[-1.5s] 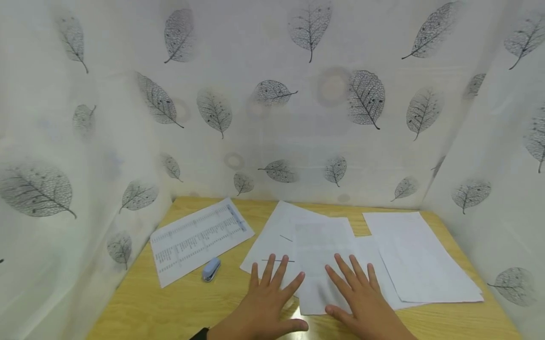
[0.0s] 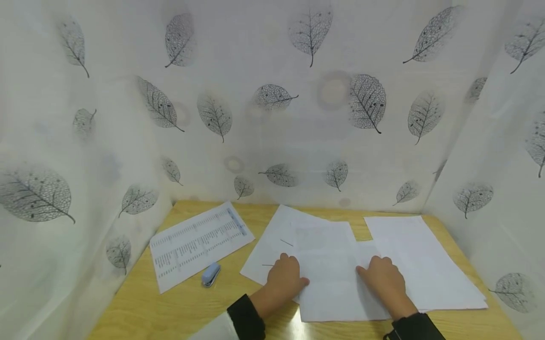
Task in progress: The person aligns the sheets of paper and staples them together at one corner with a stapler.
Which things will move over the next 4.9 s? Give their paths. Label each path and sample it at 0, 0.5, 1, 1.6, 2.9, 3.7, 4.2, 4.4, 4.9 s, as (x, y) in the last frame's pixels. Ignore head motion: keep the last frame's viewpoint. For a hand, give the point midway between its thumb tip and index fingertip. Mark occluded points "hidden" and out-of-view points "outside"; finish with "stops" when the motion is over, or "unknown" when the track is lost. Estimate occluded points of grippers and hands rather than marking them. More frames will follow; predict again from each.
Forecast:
white sheet with faint gray print: (330, 269) (327, 269) (329, 266) (326, 270) (312, 292) (313, 304) (314, 313) stops
left hand: (299, 277) (299, 277) (297, 277) (283, 255) (272, 276) (276, 289) (319, 277) (342, 273) (376, 272)
right hand: (367, 273) (362, 273) (359, 258) (356, 262) (346, 293) (345, 298) (357, 280) (376, 268) (427, 267)

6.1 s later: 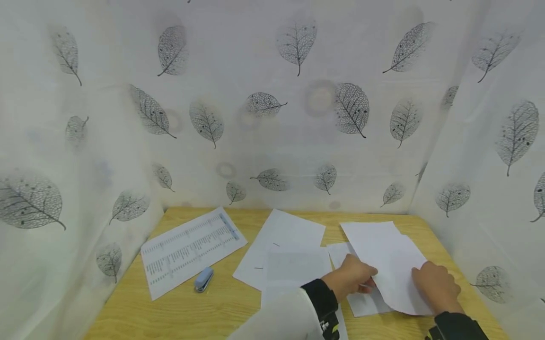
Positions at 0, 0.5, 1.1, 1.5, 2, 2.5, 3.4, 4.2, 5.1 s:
blank white sheet: (389, 263) (388, 263) (374, 255) (344, 255) (314, 271) (302, 286) (298, 294) (298, 297) (310, 310)
left hand: (368, 270) (357, 261) (337, 256) (307, 252) (277, 266) (264, 287) (259, 298) (264, 298) (302, 261)
right hand: (425, 277) (422, 276) (408, 247) (379, 246) (351, 266) (337, 284) (333, 291) (329, 290) (358, 284)

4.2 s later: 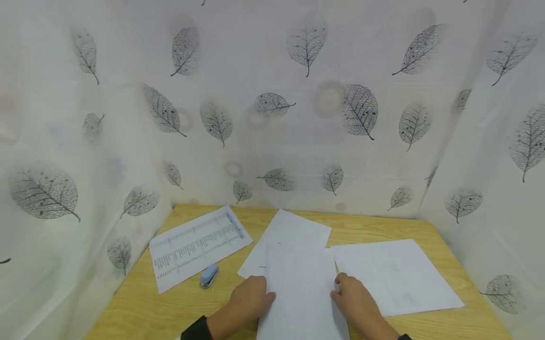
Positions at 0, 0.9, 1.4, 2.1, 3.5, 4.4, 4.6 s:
blank white sheet: (301, 294) (313, 304) stops
white sheet with faint smudges: (394, 275) (394, 275) (397, 272) (395, 277) (406, 252) (348, 257) (327, 266)
left hand: (268, 297) (307, 261) (355, 252) (357, 259) (382, 236) (314, 234) (292, 248)
right hand: (334, 292) (363, 286) (395, 304) (404, 312) (417, 272) (383, 253) (364, 261)

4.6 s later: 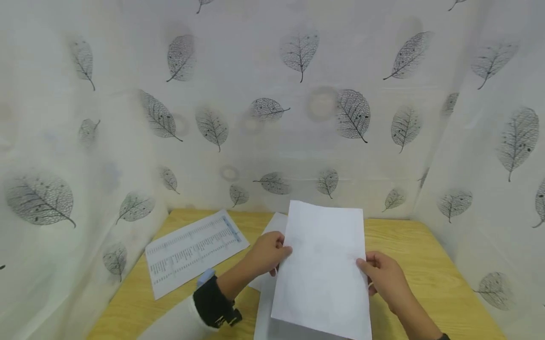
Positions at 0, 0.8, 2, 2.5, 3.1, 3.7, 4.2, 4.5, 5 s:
white sheet with faint smudges: (323, 266) (299, 290) (298, 296) stops
white sheet with two black lines: (275, 226) (275, 226) (275, 226) (275, 226) (275, 226) (286, 247) (289, 247) stops
left hand: (289, 250) (265, 289) (266, 300) (265, 299) (264, 265) (270, 234) (265, 239) stops
right hand: (359, 261) (335, 294) (333, 298) (333, 301) (335, 267) (332, 233) (328, 238) stops

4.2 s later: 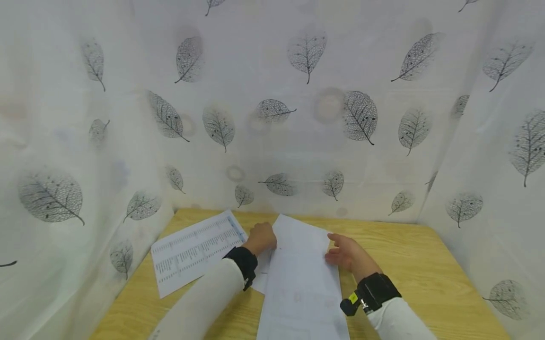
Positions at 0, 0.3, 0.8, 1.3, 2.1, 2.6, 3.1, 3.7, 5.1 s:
white sheet with two black lines: (294, 248) (294, 249) (294, 249) (296, 244) (300, 231) (307, 217) (311, 213) (307, 254) (304, 300)
left hand: (270, 240) (269, 240) (268, 237) (273, 231) (278, 216) (282, 201) (279, 194) (273, 230) (268, 282)
right hand: (333, 241) (332, 242) (330, 242) (330, 244) (332, 237) (336, 216) (348, 209) (344, 240) (338, 293)

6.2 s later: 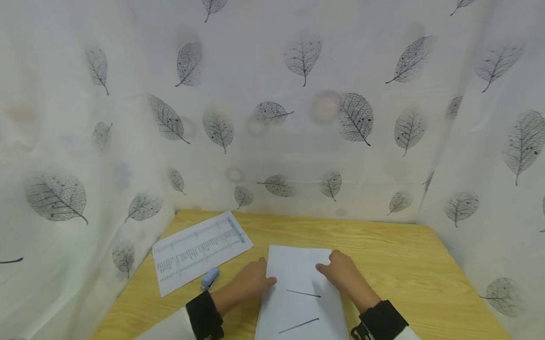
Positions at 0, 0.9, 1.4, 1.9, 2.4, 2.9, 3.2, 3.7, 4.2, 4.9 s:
sheet with printed table: (201, 251) (201, 249) (205, 250) (217, 240) (235, 225) (265, 218) (281, 226) (300, 258) (302, 284) (301, 294)
left hand: (269, 272) (192, 234) (195, 238) (209, 225) (226, 211) (236, 207) (250, 220) (263, 253) (267, 287) (266, 301)
right hand: (324, 265) (248, 252) (247, 253) (249, 249) (262, 229) (301, 207) (319, 206) (332, 229) (335, 261) (334, 278)

